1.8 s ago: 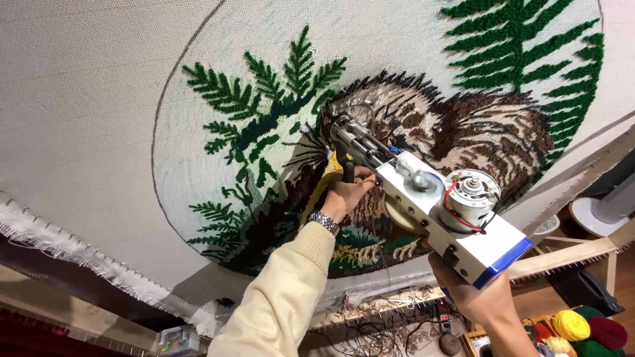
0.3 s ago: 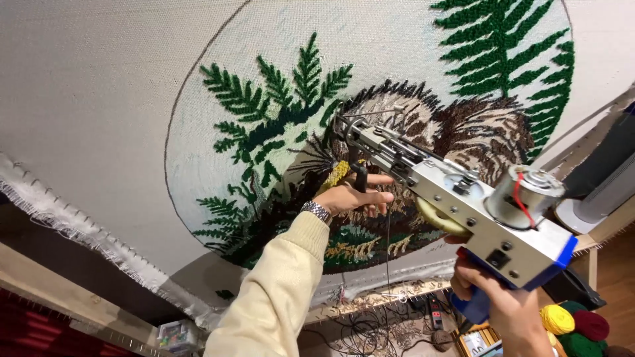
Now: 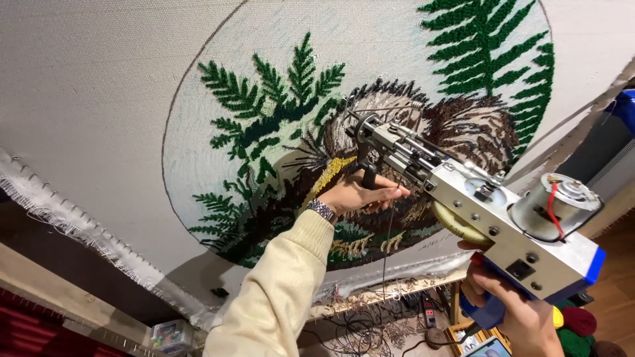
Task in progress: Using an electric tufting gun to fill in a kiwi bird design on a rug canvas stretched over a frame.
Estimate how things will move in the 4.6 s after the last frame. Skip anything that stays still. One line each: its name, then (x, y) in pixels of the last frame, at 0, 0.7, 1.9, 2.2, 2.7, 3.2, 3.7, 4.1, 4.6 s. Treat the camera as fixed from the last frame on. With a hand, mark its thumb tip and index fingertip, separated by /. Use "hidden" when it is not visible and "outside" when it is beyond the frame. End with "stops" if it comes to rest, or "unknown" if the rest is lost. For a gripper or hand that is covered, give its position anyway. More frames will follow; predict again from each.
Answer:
silver and blue tufting gun: (480, 213) (490, 226) (487, 239) (489, 242) (476, 238) (450, 241) (439, 237) (432, 235) (436, 238)
left hand: (397, 193)/(409, 193) (328, 150)/(343, 156) (344, 171)/(342, 169) (335, 153)/(339, 156) (362, 199)/(359, 183) (393, 213)/(390, 210) (381, 206)/(380, 210) (377, 204)/(376, 207) (377, 207)/(374, 208)
right hand: (478, 270)/(464, 239) (503, 289)/(501, 266) (486, 294)/(499, 276) (489, 295)/(497, 283) (480, 292)/(486, 281) (452, 303)/(457, 297) (440, 297)/(446, 288) (432, 292)/(440, 288) (438, 299)/(438, 287)

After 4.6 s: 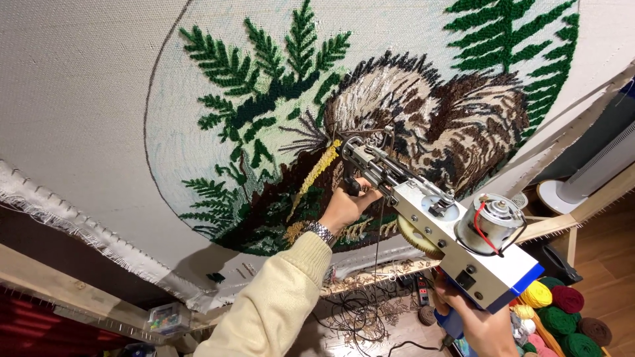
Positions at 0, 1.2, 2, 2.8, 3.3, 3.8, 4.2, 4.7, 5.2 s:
silver and blue tufting gun: (440, 227) (402, 197) (404, 191) (409, 185) (408, 184) (406, 180) (405, 179) (409, 172) (452, 185)
left hand: (378, 194)/(375, 195) (357, 164)/(356, 163) (359, 163)/(360, 169) (362, 157)/(353, 170) (359, 155)/(360, 155) (359, 151)/(351, 164) (359, 149)/(356, 159) (362, 140)/(364, 143) (383, 170)/(387, 172)
right hand: (441, 290)/(442, 277) (395, 251)/(390, 260) (407, 248)/(411, 251) (412, 249)/(418, 253) (411, 241)/(434, 267) (411, 239)/(468, 250) (411, 247)/(462, 251) (413, 242)/(439, 239) (460, 253)/(454, 223)

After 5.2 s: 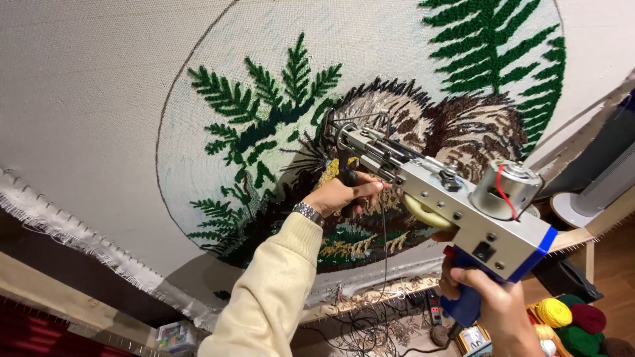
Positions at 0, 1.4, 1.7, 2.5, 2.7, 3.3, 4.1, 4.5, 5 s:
silver and blue tufting gun: (446, 201) (504, 238) (503, 237) (468, 239) (468, 240) (455, 231) (447, 218) (437, 215) (405, 199)
left hand: (380, 188)/(385, 189) (333, 153)/(333, 149) (348, 210)/(333, 207) (329, 169)/(327, 164) (332, 161)/(327, 150) (393, 207)/(392, 210) (385, 196)/(385, 196) (382, 191)/(380, 194) (360, 174)/(358, 177)
right hand: (455, 269)/(450, 240) (506, 314)/(489, 286) (507, 318)/(496, 298) (482, 315)/(478, 285) (483, 315)/(478, 280) (469, 313)/(470, 289) (456, 296)/(453, 265) (444, 288)/(444, 262) (403, 272)/(407, 267)

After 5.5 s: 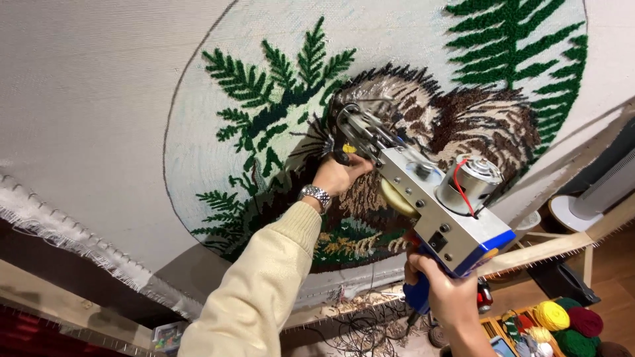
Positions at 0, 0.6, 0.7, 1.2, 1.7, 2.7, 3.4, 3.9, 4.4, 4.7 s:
silver and blue tufting gun: (421, 192) (429, 189) (429, 186) (458, 191) (502, 210) (517, 224) (490, 220) (490, 221) (468, 213) (461, 207)
left hand: (376, 162)/(366, 168) (377, 163)/(363, 175) (378, 161)/(363, 169) (395, 171)/(382, 162) (422, 185)/(420, 193) (339, 120)/(342, 113) (346, 134)/(340, 125) (341, 136)/(335, 141) (378, 187)/(386, 184) (368, 174)/(388, 186)
right hand: (414, 256)/(416, 257) (419, 253)/(419, 263) (419, 252)/(417, 265) (455, 263)/(453, 256) (507, 290)/(476, 250) (521, 304)/(492, 260) (500, 300)/(494, 255) (497, 297)/(481, 256) (480, 291)/(474, 268) (470, 284)/(461, 247)

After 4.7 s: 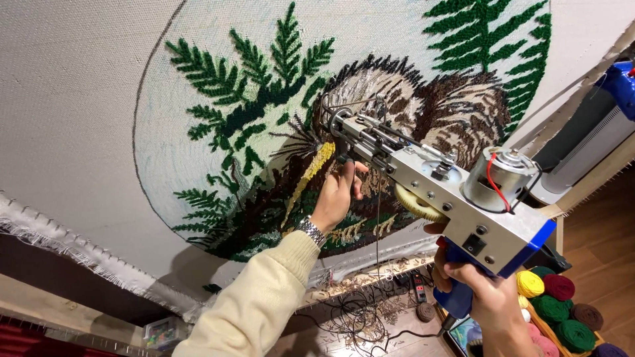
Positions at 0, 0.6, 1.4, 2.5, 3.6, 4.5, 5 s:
silver and blue tufting gun: (439, 191) (402, 176) (433, 180) (501, 212) (443, 204) (404, 192) (394, 183)
left hand: (349, 164)/(369, 174) (332, 148)/(349, 164) (362, 160)/(364, 153) (324, 110)/(335, 113) (377, 182)/(370, 187) (360, 169)/(356, 172) (357, 158)/(348, 162)
right hand: (449, 264)/(439, 230) (404, 241)/(405, 245) (441, 250)/(433, 223) (511, 293)/(494, 245) (457, 278)/(444, 246) (408, 261)/(412, 253) (397, 251)/(399, 245)

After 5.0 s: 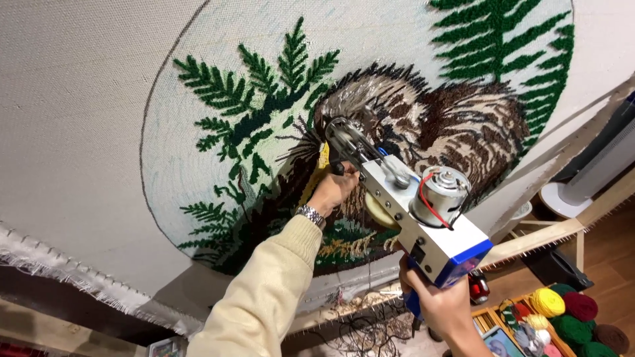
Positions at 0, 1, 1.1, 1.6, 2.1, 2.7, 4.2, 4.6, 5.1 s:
silver and blue tufting gun: (403, 200) (405, 197) (405, 197) (410, 194) (413, 186) (430, 189) (521, 217) (511, 220) (491, 227)
left hand: (364, 174)/(355, 177) (362, 168)/(353, 170) (361, 167)/(353, 170) (365, 162)/(352, 163) (365, 157)/(360, 156) (375, 170)/(367, 174) (328, 117)/(322, 100) (323, 120)/(317, 113) (323, 132)/(321, 128)
right hand: (407, 273)/(410, 266) (409, 269)/(415, 256) (409, 270)/(415, 258) (416, 265)/(427, 251) (420, 260)/(426, 250) (438, 262)/(429, 232) (530, 302)/(510, 260) (527, 306)/(520, 254) (515, 316)/(503, 264)

